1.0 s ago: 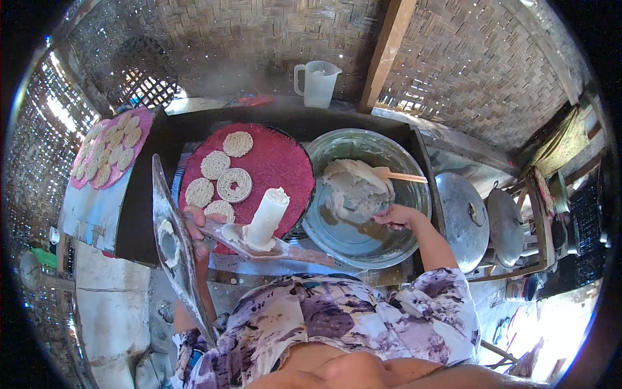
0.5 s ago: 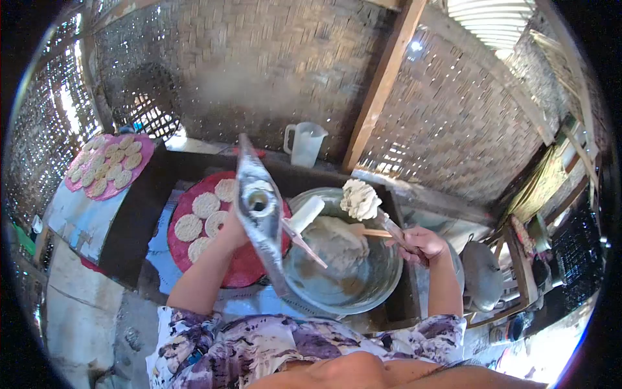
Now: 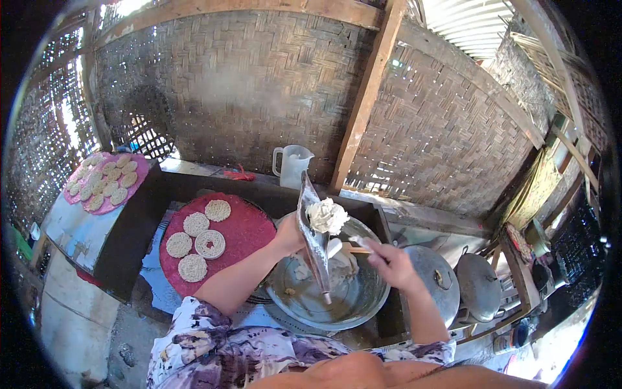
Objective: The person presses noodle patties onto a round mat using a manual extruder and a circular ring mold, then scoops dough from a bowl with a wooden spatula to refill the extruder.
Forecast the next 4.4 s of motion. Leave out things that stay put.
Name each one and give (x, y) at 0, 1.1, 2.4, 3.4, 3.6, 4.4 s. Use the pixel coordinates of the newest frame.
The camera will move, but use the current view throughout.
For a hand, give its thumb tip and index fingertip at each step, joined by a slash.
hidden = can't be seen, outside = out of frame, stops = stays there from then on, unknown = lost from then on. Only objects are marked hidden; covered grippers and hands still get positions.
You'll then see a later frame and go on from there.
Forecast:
manual wooden noodle extruder: (314, 233) (303, 241) (308, 240) (296, 233) (306, 240) (310, 237)
long wooden spatula: (364, 244) (390, 211) (379, 200) (383, 210) (374, 210) (369, 208)
small lump of white dough: (328, 216) (311, 222) (312, 221) (305, 213) (312, 227) (315, 221)
left hand: (324, 230)/(322, 216) (316, 231)/(318, 217) (318, 233)/(319, 218) (306, 222)/(308, 209) (317, 238)/(317, 222) (322, 232)/(319, 217)
right hand: (374, 256)/(372, 238) (406, 215)/(402, 204) (388, 210)/(394, 201) (390, 218)/(396, 211) (371, 220)/(376, 211) (358, 219)/(366, 213)

